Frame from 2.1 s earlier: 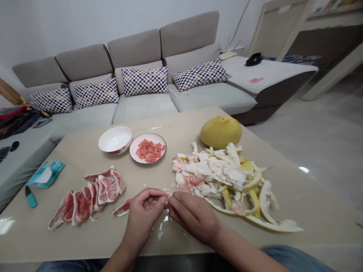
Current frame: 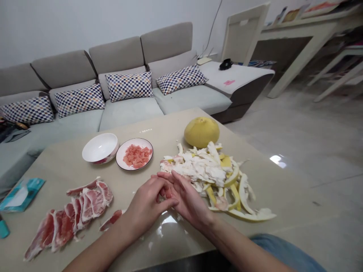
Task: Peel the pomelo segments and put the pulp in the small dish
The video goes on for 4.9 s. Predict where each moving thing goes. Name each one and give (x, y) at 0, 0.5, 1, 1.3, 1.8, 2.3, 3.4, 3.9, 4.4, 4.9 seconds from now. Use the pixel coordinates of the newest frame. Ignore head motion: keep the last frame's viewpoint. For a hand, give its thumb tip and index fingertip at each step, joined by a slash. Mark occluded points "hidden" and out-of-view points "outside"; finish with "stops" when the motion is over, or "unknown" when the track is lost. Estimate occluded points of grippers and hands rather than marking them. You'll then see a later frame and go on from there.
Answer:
pink pomelo segment with white membrane: (113, 219) (113, 219) (113, 219) (113, 219) (113, 219) (113, 219) (110, 245) (120, 229) (117, 223) (105, 223)
small piece of pink pomelo pulp: (144, 165) (155, 194) (155, 194) (140, 177) (133, 167) (136, 145) hidden hidden hidden hidden
left hand: (175, 199)/(174, 194) (154, 192)/(153, 188) (154, 188)/(152, 187) (137, 171)/(136, 170) (128, 164)/(129, 162) (130, 141)/(130, 138) (123, 229)/(125, 220) (134, 225)/(137, 208) (127, 220)/(135, 210) (112, 213)/(123, 204)
right hand: (172, 170)/(161, 174) (155, 192)/(154, 186) (155, 188)/(157, 189) (141, 171)/(142, 171) (138, 161)/(137, 163) (140, 140)/(141, 137) (120, 218)/(122, 212) (129, 221)/(137, 217) (128, 212)/(134, 217) (127, 210)/(133, 213)

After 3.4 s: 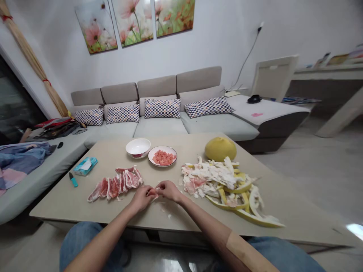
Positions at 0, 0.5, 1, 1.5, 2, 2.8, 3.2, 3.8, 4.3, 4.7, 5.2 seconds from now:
pink pomelo segment with white membrane: (153, 193) (162, 177) (159, 175) (152, 174) (145, 173) (141, 173) (142, 172) (145, 176) stops
left hand: (155, 196)/(156, 192) (166, 190)/(167, 183) (161, 185)/(166, 184) (152, 180)/(158, 179) (151, 178)/(155, 179) (148, 176)/(152, 176) (148, 176)/(152, 177) (150, 180)/(154, 181) (151, 181)/(155, 182) (155, 188)/(155, 185) (154, 186)/(154, 181)
right hand: (153, 189)/(154, 188) (165, 183)/(168, 185) (165, 178)/(166, 185) (163, 178)/(165, 184) (152, 183)/(153, 193) (158, 177)/(162, 188) (164, 180)/(167, 190) (199, 171)/(199, 170) (195, 168)/(197, 174) (156, 187)/(154, 181) (157, 184)/(156, 186)

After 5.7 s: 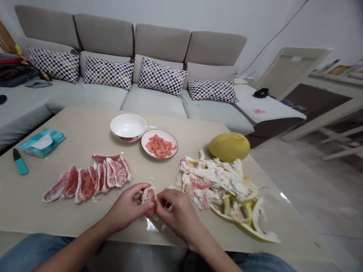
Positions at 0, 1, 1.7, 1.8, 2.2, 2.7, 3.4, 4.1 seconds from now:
left hand: (153, 202)/(152, 187) (150, 199)/(151, 186) (150, 202)/(154, 188) (150, 201)/(154, 189) (141, 195)/(148, 184) (144, 191)/(151, 178) (153, 195)/(154, 190) (149, 195)/(148, 184)
right hand: (158, 202)/(158, 209) (160, 201)/(156, 202) (156, 202)/(156, 206) (155, 202)/(156, 205) (163, 197)/(163, 203) (157, 196)/(156, 200) (153, 202)/(151, 207) (168, 199)/(166, 203)

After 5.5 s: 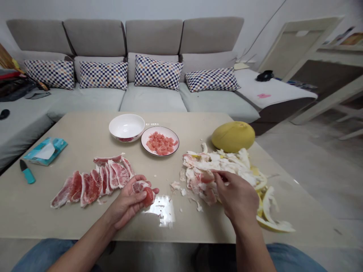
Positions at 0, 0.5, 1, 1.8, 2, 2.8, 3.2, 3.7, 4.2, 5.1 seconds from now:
pink pomelo segment with white membrane: (144, 193) (147, 194) (147, 201) (147, 200) (149, 197) (148, 196) (146, 201) (146, 199) (147, 201) (152, 204)
left hand: (147, 192)/(143, 180) (152, 199)/(147, 183) (152, 205)/(155, 194) (155, 206)/(150, 192) (156, 206)/(151, 187) (153, 202)/(155, 185) (156, 207)/(156, 193) (154, 206)/(155, 193) (155, 210)/(154, 189) (156, 212)/(155, 196)
right hand: (217, 173)/(215, 174) (166, 199)/(160, 196) (163, 201)/(157, 201) (169, 202)/(167, 203) (165, 200)/(165, 203) (163, 202)/(155, 195) (160, 205)/(155, 201) (169, 191)/(165, 192) (178, 184)/(176, 180) (157, 204)/(156, 198)

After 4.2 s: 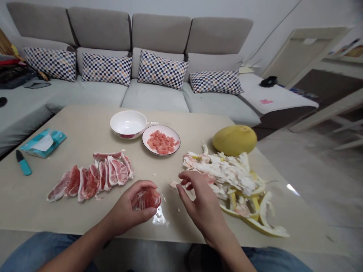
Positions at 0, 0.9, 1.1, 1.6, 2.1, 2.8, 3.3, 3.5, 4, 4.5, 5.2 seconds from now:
pink pomelo segment with white membrane: (147, 199) (151, 202) (151, 201) (147, 197) (139, 188) hidden hidden hidden hidden (178, 195) (178, 195)
chunk of pink pomelo pulp: hidden hidden hidden hidden (169, 186) (154, 192) (153, 196) (155, 197) (172, 197) (192, 166) (198, 163)
left hand: (156, 209)/(155, 188) (156, 211)/(156, 195) (156, 208)/(155, 195) (156, 202)/(154, 197) (151, 191)/(149, 189) (155, 199)/(151, 183) (152, 193)/(151, 189) (153, 193)/(153, 189) (167, 189)/(169, 190) (183, 161)/(182, 159) (169, 134)/(169, 132)
right hand: (180, 184)/(178, 180) (157, 203)/(157, 196) (158, 201)/(156, 197) (156, 200)/(155, 196) (171, 183)/(169, 187) (154, 192)/(154, 189) (153, 192)/(153, 191) (156, 192)/(155, 192) (177, 192)/(170, 191) (202, 160)/(192, 162) (203, 156)/(195, 161)

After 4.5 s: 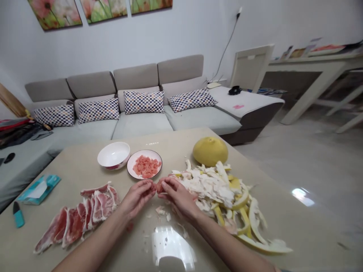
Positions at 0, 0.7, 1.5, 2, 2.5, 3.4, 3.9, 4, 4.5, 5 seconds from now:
chunk of pink pomelo pulp: (160, 187) (164, 184) (161, 187) (162, 187) (161, 184) (161, 184) (158, 183) (158, 183) (159, 185) (147, 167)
left hand: (153, 184)/(152, 183) (145, 160)/(145, 158) (161, 190)/(160, 185) (160, 188)/(159, 184) (158, 185)/(157, 181) (156, 183)/(154, 179) (154, 183)/(153, 181) (153, 183)/(153, 180) (155, 185)/(155, 183) (147, 165)/(146, 164)
right hand: (162, 181)/(160, 184) (165, 177)/(163, 182) (160, 185)/(158, 186) (162, 183)/(160, 184) (164, 181)/(162, 181) (164, 180)/(163, 178) (164, 182)/(163, 178) (165, 181)/(164, 178) (156, 184)/(155, 184) (146, 165)/(148, 169)

